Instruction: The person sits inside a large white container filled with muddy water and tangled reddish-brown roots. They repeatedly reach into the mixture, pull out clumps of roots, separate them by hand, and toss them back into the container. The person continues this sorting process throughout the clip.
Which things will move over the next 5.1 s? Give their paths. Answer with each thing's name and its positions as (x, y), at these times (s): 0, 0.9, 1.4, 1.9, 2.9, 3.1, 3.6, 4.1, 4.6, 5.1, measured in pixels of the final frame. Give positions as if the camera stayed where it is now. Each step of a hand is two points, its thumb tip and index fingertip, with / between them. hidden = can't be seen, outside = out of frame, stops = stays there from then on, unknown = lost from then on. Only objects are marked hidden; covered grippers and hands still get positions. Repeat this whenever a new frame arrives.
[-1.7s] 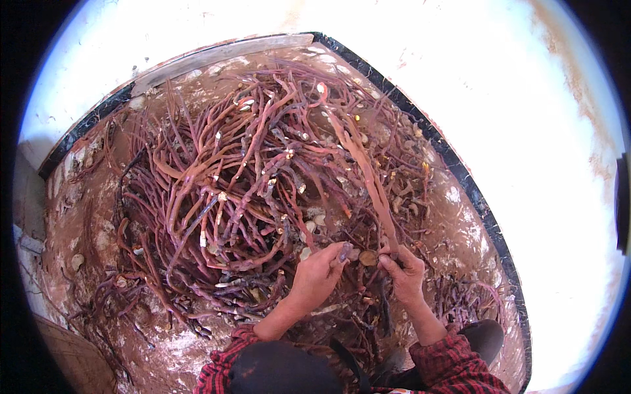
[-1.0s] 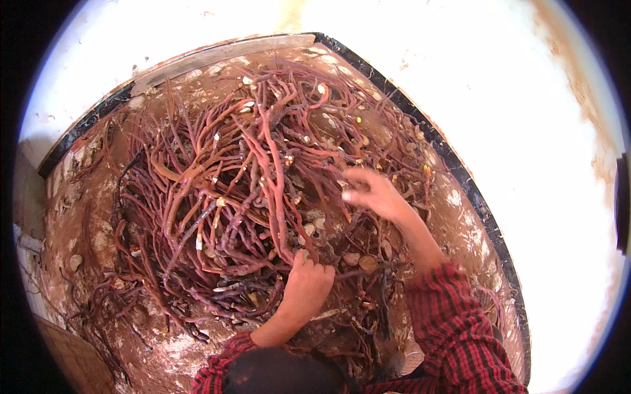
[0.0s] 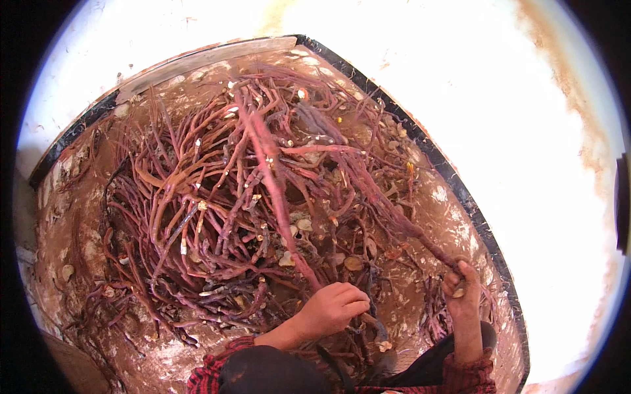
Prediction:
bunch of long reddish roots: (278, 202) (228, 230) (239, 262) (458, 115) (546, 175) (542, 171) (529, 310) (466, 321) hidden hidden
root with curved olive tip: hidden hidden (370, 176) (497, 195) (545, 189) (540, 173) hidden hidden hidden hidden
bunch of short purple-brown roots: hidden hidden hidden hidden hidden hidden hidden hidden (368, 299) (383, 298)
left hand: (351, 309)/(363, 302) (100, 266)/(117, 250) (70, 340)/(80, 331) (488, 76)/(475, 93) (595, 152)/(584, 106) (581, 154)/(565, 106) (501, 197)/(495, 174) (411, 216)/(414, 195) (314, 330)/(327, 306) (313, 287)/(318, 251)
right hand: (459, 263)/(453, 257) (337, 217)/(343, 204) (396, 206)/(393, 200) (508, 135)/(512, 130) (501, 205)/(518, 127) (534, 175)/(547, 151) (513, 286)/(510, 280) (449, 320)/(460, 303) (450, 282)/(448, 271) (376, 308)/(386, 303)

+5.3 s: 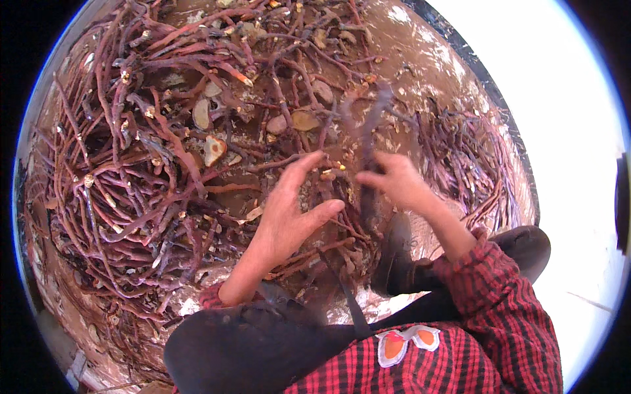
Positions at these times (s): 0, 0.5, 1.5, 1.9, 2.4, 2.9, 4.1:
bunch of short purple-brown roots: (368, 148) (251, 167) (287, 174) (299, 189) (285, 189) (235, 181) (213, 179)
left hand: (333, 205)/(313, 154) (257, 183)/(263, 175) (295, 204)/(292, 190) (319, 214)/(314, 195) (308, 210)/(311, 200) (259, 197)/(267, 193) (260, 204)/(252, 159)
right hand: (358, 181)/(366, 169) (338, 235)/(355, 201) (298, 168)/(299, 163) (304, 179)/(300, 173) (297, 188)/(302, 181) (280, 119)/(280, 106) (329, 122)/(319, 121)

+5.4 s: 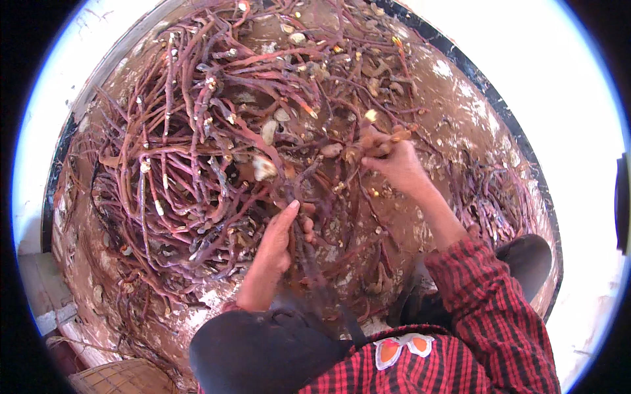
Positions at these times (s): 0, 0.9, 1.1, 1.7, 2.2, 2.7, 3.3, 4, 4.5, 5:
bunch of short purple-brown roots: (299, 225) (248, 208) (240, 209) (285, 222) (317, 222) (298, 217) (282, 214) (252, 223) (303, 226) (313, 226)
left hand: (297, 204)/(308, 209) (241, 188)/(256, 190) (231, 194)/(250, 187) (293, 216)/(292, 213) (334, 235)/(327, 211) (321, 233)/(316, 221) (305, 225)/(301, 209) (268, 230)/(272, 209) (316, 235)/(315, 217) (329, 243)/(333, 213)
right hand: (363, 161)/(366, 153) (368, 215)/(372, 205) (375, 259)/(390, 250) (337, 230)/(347, 231) (329, 184)/(330, 185) (362, 147)/(371, 140) (367, 176)/(363, 172) (330, 208)/(334, 197) (375, 213)/(379, 199) (343, 236)/(343, 225)

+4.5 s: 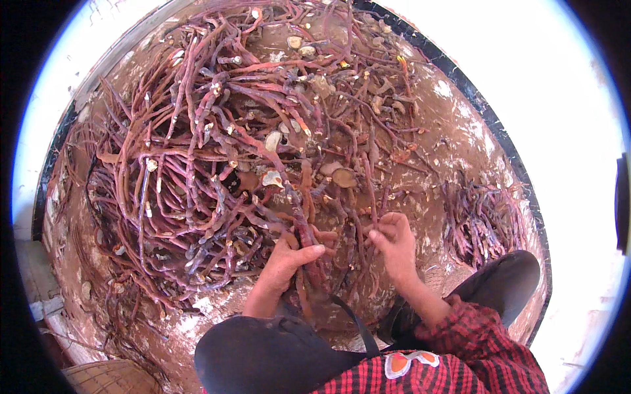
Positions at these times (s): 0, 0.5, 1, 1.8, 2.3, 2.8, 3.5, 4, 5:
left hand: (318, 248)/(317, 231) (331, 257)/(334, 228) (315, 244)/(320, 228) (317, 242)/(314, 231) (319, 240)/(314, 230) (331, 249)/(329, 231) (301, 244)/(304, 236) (306, 245)/(307, 236) (311, 242)/(313, 233)
right hand: (375, 230)/(379, 217) (343, 251)/(344, 240) (388, 198)/(387, 190) (360, 208)/(363, 201) (355, 211)/(358, 200) (328, 213)/(327, 205) (339, 231)/(353, 225) (338, 223)/(350, 214) (342, 224)/(346, 220)

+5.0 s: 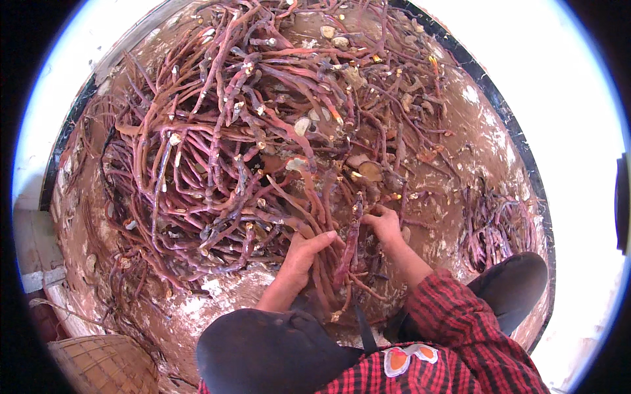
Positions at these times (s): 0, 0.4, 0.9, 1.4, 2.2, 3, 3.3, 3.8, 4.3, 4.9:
bunch of short purple-brown roots: (327, 236) (337, 229) (357, 223) (353, 228) (565, 143) (505, 243) hidden hidden hidden hidden
left hand: (331, 233)/(332, 224) (342, 227)/(342, 222) (359, 239)/(352, 221) (333, 231)/(350, 231) (313, 210)/(324, 192) (353, 262)/(356, 245) (373, 300)/(389, 283) (364, 287)/(368, 280) (352, 256)/(355, 244) (303, 206)/(296, 173)
right hand: (361, 218)/(364, 215) (362, 236)/(367, 218) (359, 228)/(364, 217) (335, 260)/(363, 207) (542, 167)/(551, 137) (502, 245)/(506, 228) (523, 212)/(529, 191) (405, 218)/(419, 212) (399, 228)/(402, 216) (394, 241)/(400, 227)

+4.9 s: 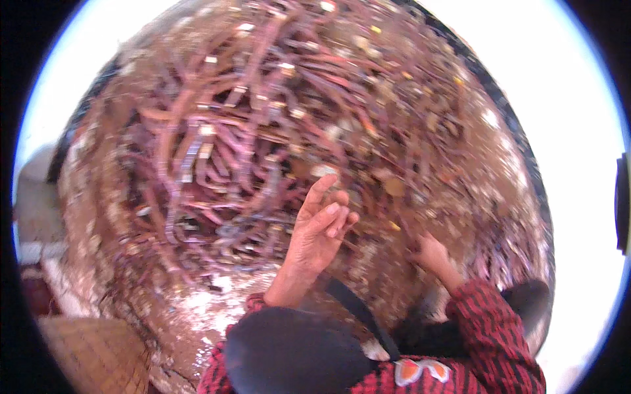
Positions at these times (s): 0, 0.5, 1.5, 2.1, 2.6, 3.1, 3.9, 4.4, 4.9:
short root with flat cap: (409, 234) (408, 233) (417, 211) (428, 177) hidden hidden hidden hidden hidden
thin curved purple root: hidden hidden hidden (433, 120) (414, 127) (375, 147) (348, 142) (369, 158) hidden
red root with yellow tip: (461, 97) (461, 97) (461, 97) (461, 97) (461, 97) (461, 97) (461, 97) (458, 120) (432, 126)
left hand: (336, 214)/(333, 181) (240, 208)/(210, 160) (421, 267)/(415, 218) (381, 200)/(374, 200) (331, 169)/(318, 134) (420, 141)/(410, 141) (371, 147)/(368, 145) (392, 160)/(394, 150) (428, 212)/(455, 188)
right hand: (406, 256)/(413, 243) (411, 260)/(417, 245) (416, 240)/(424, 233) (459, 161)/(457, 158) (425, 165)/(432, 166) (427, 187)/(431, 180) (433, 153)/(433, 147) (444, 150)/(442, 147) (431, 191)/(418, 186)

